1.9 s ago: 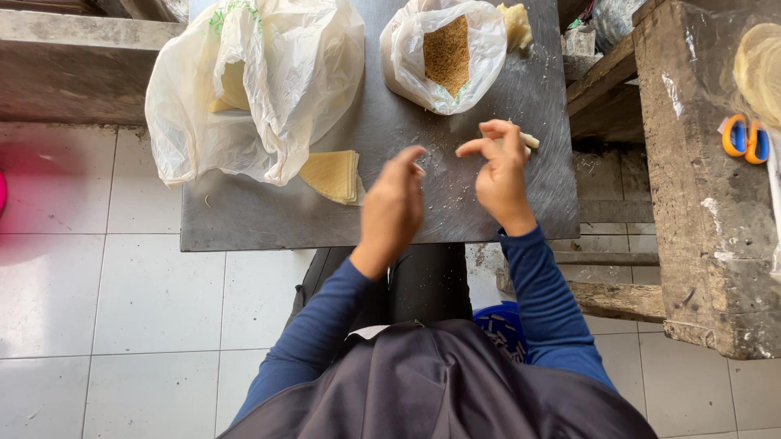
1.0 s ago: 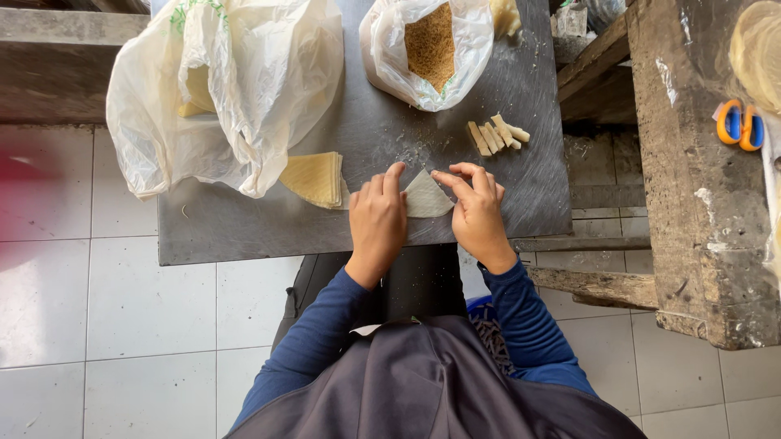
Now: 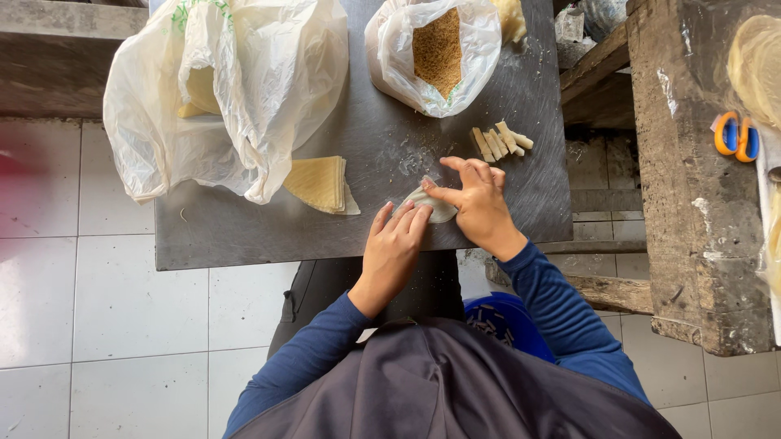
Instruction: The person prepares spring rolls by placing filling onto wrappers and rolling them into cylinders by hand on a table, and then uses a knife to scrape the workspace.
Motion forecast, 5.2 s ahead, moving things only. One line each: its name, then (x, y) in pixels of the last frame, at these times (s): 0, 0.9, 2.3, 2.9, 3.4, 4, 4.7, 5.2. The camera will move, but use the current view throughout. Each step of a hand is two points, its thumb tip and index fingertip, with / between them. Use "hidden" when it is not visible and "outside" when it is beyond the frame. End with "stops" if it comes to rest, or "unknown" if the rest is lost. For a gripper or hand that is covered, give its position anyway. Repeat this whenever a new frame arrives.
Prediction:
left hand: (414, 229)/(426, 205) (415, 226)/(424, 207) (410, 226)/(425, 203) (408, 228)/(422, 205) (409, 229)/(422, 206) (408, 211)/(402, 185) (408, 214)/(408, 187) (417, 214)/(420, 189)
right hand: (448, 195)/(426, 185) (532, 75)/(510, 40) (472, 126)/(451, 116) (432, 73)/(431, 68) (432, 81)/(439, 76) (425, 205)/(427, 198) (486, 220)/(466, 214) (461, 223)/(467, 221)

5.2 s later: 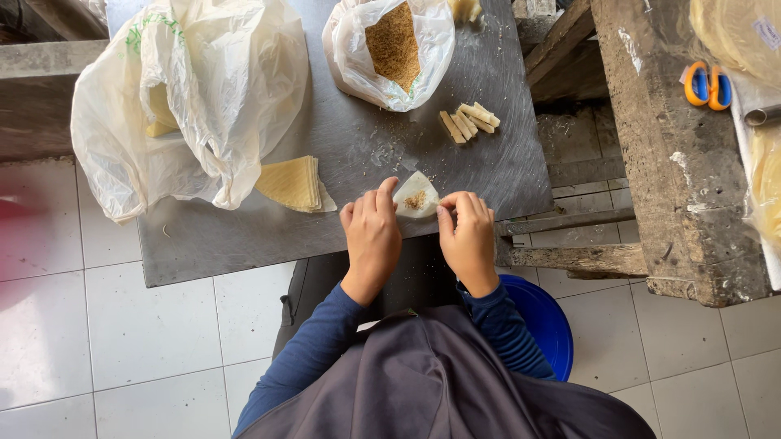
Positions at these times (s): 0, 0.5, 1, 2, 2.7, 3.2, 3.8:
triangular spring roll wrapper: (416, 198) (421, 191) (420, 183) (419, 184) (412, 197) (389, 183) (473, 91)
left hand: (392, 203)/(392, 178) (418, 214)/(415, 176) (411, 208)/(430, 182) (411, 196)/(418, 177) (398, 204)/(405, 189) (367, 154)/(348, 114) (358, 178)/(346, 140)
right hand: (438, 208)/(443, 205) (430, 203)/(444, 185) (424, 202)/(427, 196) (421, 197)/(423, 189) (418, 201)/(418, 199) (385, 143)/(405, 135) (482, 87)/(476, 77)

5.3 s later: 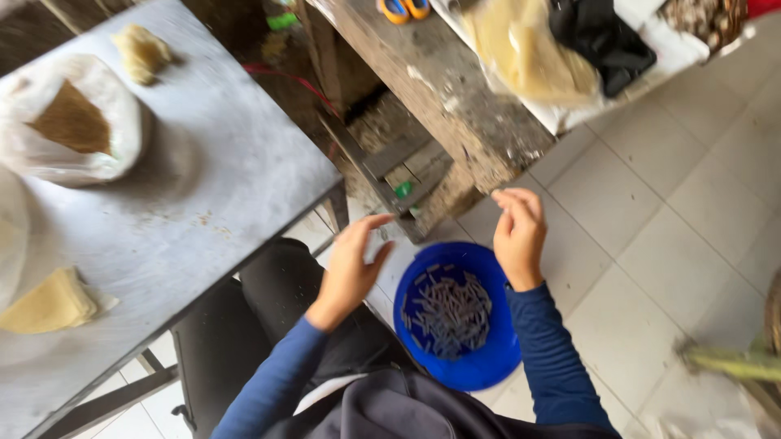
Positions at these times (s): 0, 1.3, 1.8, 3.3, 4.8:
kitchen knife: hidden (394, 133) (204, 239) (141, 279) (149, 238)
small plastic bag of brown filling: (68, 119) (68, 119) (42, 124) stops
left hand: (390, 248)/(385, 221) (79, 186)/(29, 137) (48, 177)/(0, 147) outside outside
right hand: (509, 210)/(499, 198) (394, 159)/(388, 125) (239, 273)/(231, 239) (192, 302)/(150, 284) (196, 272)/(163, 247)

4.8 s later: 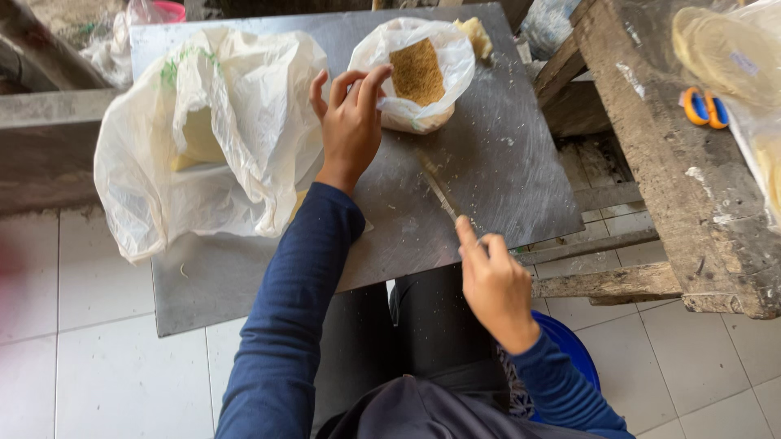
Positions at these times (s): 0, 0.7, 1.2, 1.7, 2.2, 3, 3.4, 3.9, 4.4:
kitchen knife: (448, 205) (447, 214) (550, 74) (498, 6) (535, 51) outside outside (549, 8) (531, 0)
left hand: (372, 96)/(388, 65) (368, 98)/(385, 64) (387, 111)/(387, 67) (404, 115)/(403, 65) (403, 115)/(399, 67) (402, 117)/(401, 68) stops
right hand: (462, 251)/(460, 220) (466, 256)/(462, 226) (562, 97)/(563, 84) (510, 10)/(505, 10) (552, 59)/(547, 51) outside outside (559, 12)/(566, 2) (541, 21)/(546, 1)

